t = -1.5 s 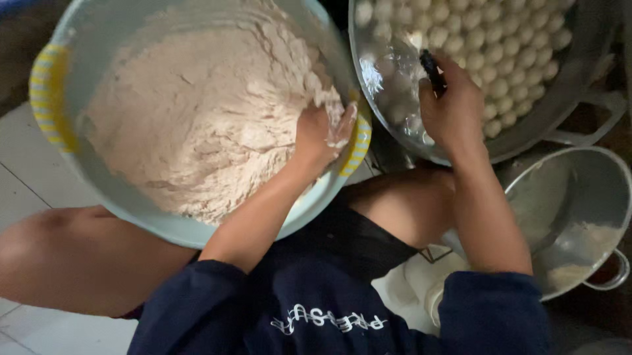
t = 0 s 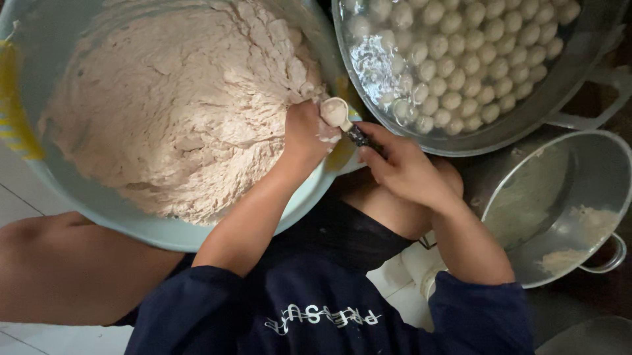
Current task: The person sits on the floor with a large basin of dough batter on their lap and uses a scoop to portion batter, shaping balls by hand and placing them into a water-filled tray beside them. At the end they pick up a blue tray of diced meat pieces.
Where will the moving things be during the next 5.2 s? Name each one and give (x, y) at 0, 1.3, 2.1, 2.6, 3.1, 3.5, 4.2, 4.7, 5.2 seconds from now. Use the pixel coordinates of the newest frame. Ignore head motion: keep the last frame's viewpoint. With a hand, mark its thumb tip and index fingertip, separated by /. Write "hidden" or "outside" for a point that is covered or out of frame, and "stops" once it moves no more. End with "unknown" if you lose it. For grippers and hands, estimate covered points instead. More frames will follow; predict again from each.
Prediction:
white scoop with black handle: (348, 126) (385, 84) (344, 133) (407, 76) (344, 135) (396, 67) (364, 126) (343, 138) (380, 88)
left hand: (339, 125)/(332, 114) (323, 120)/(305, 105) (334, 128)/(327, 116) (331, 111)/(322, 102) (336, 136)/(326, 115) (335, 125)/(318, 120) (336, 113)/(328, 114) (336, 130)/(329, 124) (288, 100)/(255, 109)
right hand: (362, 153)/(356, 122) (394, 114)/(395, 85) (360, 160)/(355, 138) (409, 104)/(412, 81) (363, 159)/(358, 138) (409, 94)/(414, 67) (378, 158)/(378, 133) (364, 165)/(358, 140) (389, 121)/(388, 99)

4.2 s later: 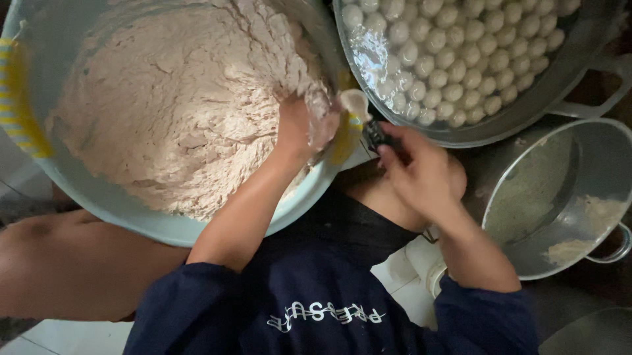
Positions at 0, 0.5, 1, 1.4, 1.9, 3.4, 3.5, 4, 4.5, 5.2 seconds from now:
white scoop with black handle: (366, 120) (346, 133) (382, 83) (410, 50) (355, 121) (397, 68) (401, 57) (362, 114) (349, 116) (391, 80)
left hand: (338, 109)/(330, 110) (339, 126)/(331, 120) (290, 97)/(257, 108) (331, 98)/(323, 103) (340, 118)/(331, 110) (326, 117)/(307, 93) (328, 113)/(313, 100) (340, 112)/(328, 113) (325, 124)/(306, 119) (339, 104)/(322, 118)
right hand: (381, 152)/(380, 127) (367, 159)/(361, 134) (391, 115)/(389, 94) (414, 74)/(425, 53) (374, 149)/(370, 121) (403, 104)/(407, 71) (406, 88)/(414, 58) (381, 144)/(380, 118) (373, 146)/(365, 123) (401, 111)/(402, 90)

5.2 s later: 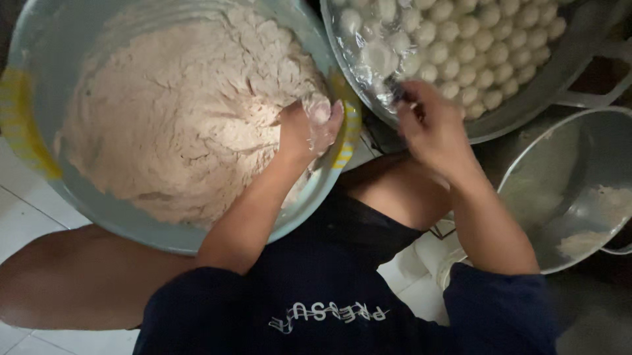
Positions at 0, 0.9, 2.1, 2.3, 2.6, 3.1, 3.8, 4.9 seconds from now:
white scoop with black handle: (388, 79) (401, 63) (421, 44) (424, 51) (358, 116) (349, 117) (352, 120) (360, 116)
left hand: (339, 106)/(322, 120) (330, 105)/(320, 102) (322, 85)/(307, 78) (327, 96)/(311, 103) (339, 112)/(327, 107) (323, 113)/(301, 115) (337, 115)/(330, 110) (337, 109)/(327, 101)
right hand: (401, 110)/(401, 88) (405, 92)/(406, 59) (421, 64)/(430, 31) (419, 80)/(429, 52) (380, 140)/(373, 116) (374, 143)/(361, 121) (369, 144)/(361, 118) (382, 139)/(376, 115)

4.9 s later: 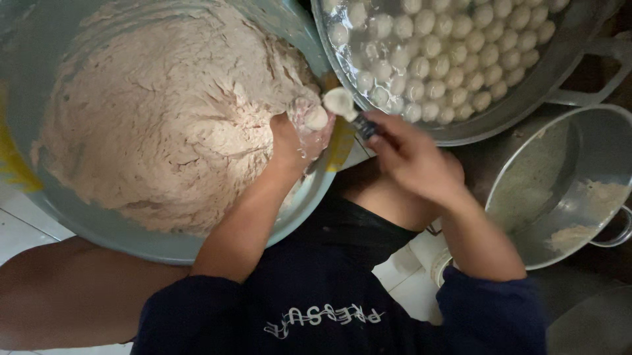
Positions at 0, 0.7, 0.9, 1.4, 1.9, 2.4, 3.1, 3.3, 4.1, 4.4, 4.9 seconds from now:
white scoop with black handle: (354, 115) (382, 51) (390, 44) (343, 117) (374, 70) (342, 124) (392, 63) (351, 117) (375, 49) (393, 39) (344, 114)
left hand: (329, 108)/(319, 101) (319, 117)/(289, 123) (322, 110)/(310, 97) (330, 114)/(323, 109) (324, 102)/(309, 88) (331, 116)/(324, 108) (325, 108)/(318, 104) (332, 112)/(319, 112) (313, 133)/(286, 146) (324, 100)/(306, 92) (326, 110)/(318, 103)
right hand: (376, 139)/(369, 115) (389, 77)/(395, 48) (400, 74)/(409, 50) (366, 144)/(361, 123) (392, 97)/(394, 70) (365, 149)/(357, 123) (405, 99)/(403, 66) (375, 146)/(366, 112) (382, 78)/(385, 42) (392, 65)/(402, 33) (362, 140)/(359, 115)

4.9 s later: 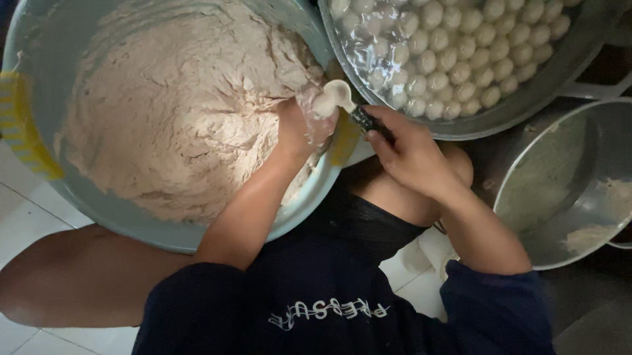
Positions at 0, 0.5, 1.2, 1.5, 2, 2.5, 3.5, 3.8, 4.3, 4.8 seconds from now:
white scoop with black handle: (352, 108) (379, 64) (348, 111) (381, 63) (355, 109) (377, 85) (350, 118) (351, 117) (370, 99) (350, 109)
left hand: (335, 105)/(327, 98) (333, 96)/(322, 90) (335, 110)/(319, 105) (334, 104)/(317, 88) (337, 105)/(325, 101) (319, 84)/(289, 75) (339, 112)/(332, 106) (335, 115)/(316, 91) (315, 92)/(306, 92) (329, 106)/(317, 98)
right hand: (369, 134)/(367, 109) (393, 89)/(393, 57) (368, 137)/(359, 114) (391, 93)/(392, 61) (374, 135)/(371, 105) (394, 116)/(387, 90) (372, 142)/(369, 119) (375, 141)/(366, 122) (390, 129)/(384, 105) (369, 134)/(364, 107)

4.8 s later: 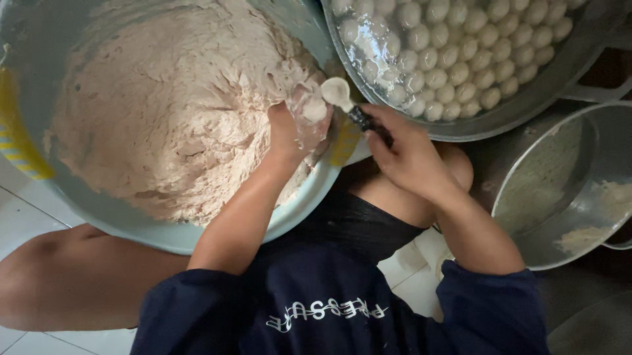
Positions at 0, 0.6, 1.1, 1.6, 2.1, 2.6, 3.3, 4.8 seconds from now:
white scoop with black handle: (350, 107) (406, 67) (396, 80) (348, 120) (404, 58) (351, 117) (415, 66) (349, 128)
left hand: (328, 103)/(316, 96) (328, 106)/(296, 104) (336, 99)/(321, 100) (338, 112)/(323, 103) (333, 97)/(324, 103) (342, 115)/(334, 106) (333, 100)/(320, 94) (340, 123)/(336, 118)
right hand: (369, 133)/(364, 106) (407, 93)/(414, 63) (409, 112)/(414, 93) (371, 144)/(361, 122) (420, 80)/(425, 51) (371, 142)/(365, 116) (420, 100)/(423, 72) (367, 153)/(361, 123)

